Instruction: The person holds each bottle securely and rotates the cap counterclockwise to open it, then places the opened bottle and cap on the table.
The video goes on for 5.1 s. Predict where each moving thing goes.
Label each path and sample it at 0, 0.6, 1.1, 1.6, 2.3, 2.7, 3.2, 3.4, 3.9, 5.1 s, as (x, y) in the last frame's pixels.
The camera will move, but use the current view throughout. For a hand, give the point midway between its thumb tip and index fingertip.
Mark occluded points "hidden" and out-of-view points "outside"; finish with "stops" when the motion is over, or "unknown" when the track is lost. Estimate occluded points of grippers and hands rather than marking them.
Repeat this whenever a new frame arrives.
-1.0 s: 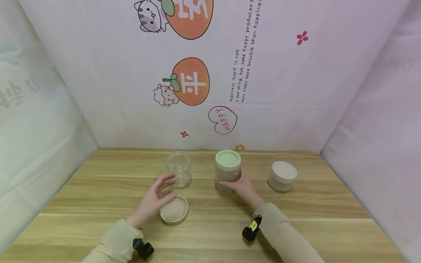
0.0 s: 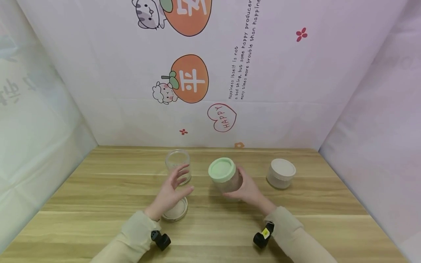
tall clear glass jar: (228, 181) (231, 187) (227, 192) (223, 196) stops
light green lid: (222, 169) (221, 178) (215, 186) (209, 193) (207, 195) (208, 195) (207, 196) (207, 196) (207, 196) (206, 192)
left hand: (196, 176) (208, 181) (219, 189) (221, 195) (219, 199) (220, 199) (219, 199) (219, 199) (219, 199) (216, 193)
right hand: (230, 180) (232, 187) (229, 193) (226, 197) stops

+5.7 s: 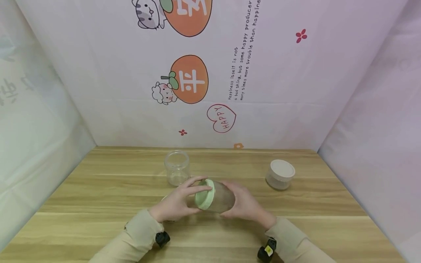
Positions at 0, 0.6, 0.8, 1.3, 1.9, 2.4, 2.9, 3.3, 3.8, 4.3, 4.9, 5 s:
left hand: (212, 201) (212, 200) (211, 198) (213, 196) (213, 190) (213, 188) (214, 193) (215, 207) (211, 202) stops

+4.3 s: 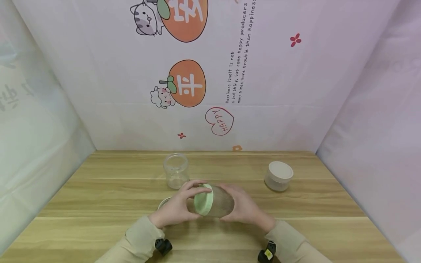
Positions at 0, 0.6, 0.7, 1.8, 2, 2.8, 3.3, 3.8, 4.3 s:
left hand: (211, 204) (212, 203) (212, 202) (212, 194) (211, 191) (213, 200) (211, 205) (212, 204) (212, 201)

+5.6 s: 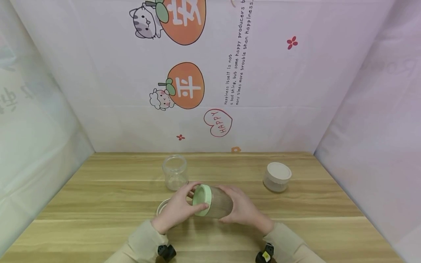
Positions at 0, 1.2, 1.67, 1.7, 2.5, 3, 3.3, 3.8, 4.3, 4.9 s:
tall clear glass jar: (218, 202) (218, 203) (218, 203) (218, 203) (218, 203) (218, 202) (217, 202) (218, 202) (246, 193) (268, 187)
light green lid: (202, 200) (202, 202) (202, 202) (202, 202) (200, 202) (198, 199) (197, 199) (196, 199) (208, 202) (229, 209)
left hand: (210, 194) (210, 209) (211, 208) (211, 207) (211, 202) (208, 199) (205, 198) (203, 198) (215, 200) (235, 207)
right hand: (222, 204) (223, 204) (223, 204) (223, 204) (222, 204) (223, 204) (222, 203) (223, 205) (252, 196) (271, 193)

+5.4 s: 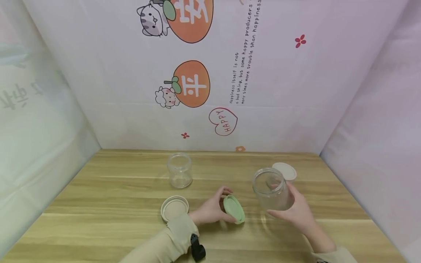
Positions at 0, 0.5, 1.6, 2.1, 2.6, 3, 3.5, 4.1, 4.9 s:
tall clear glass jar: (272, 191) (269, 194) (266, 196) (263, 196) (259, 189) (251, 181) (241, 175) (232, 174) (226, 172)
left hand: (239, 206) (237, 206) (235, 206) (227, 191) (220, 192) (214, 191) stops
right hand: (275, 197) (274, 198) (271, 199) (269, 196) (266, 187) (259, 180) (247, 174) (237, 172) (230, 170)

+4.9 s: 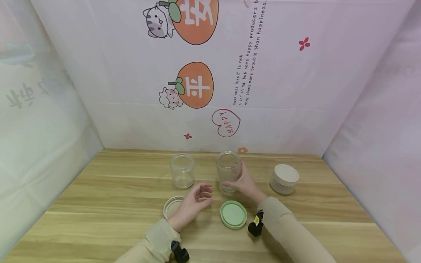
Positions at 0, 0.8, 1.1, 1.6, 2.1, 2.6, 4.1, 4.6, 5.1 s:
short jar with beige lid: (284, 179) (284, 179) (284, 179) (284, 179) (284, 179) (284, 179) (274, 182) (272, 184) (270, 188)
left hand: (216, 193) (220, 191) (222, 190) (228, 189) (231, 188) (235, 187) (248, 185) stops
right hand: (233, 171) (230, 171) (237, 172) (253, 178) (277, 178) (304, 173) (278, 180) (276, 183) (276, 187)

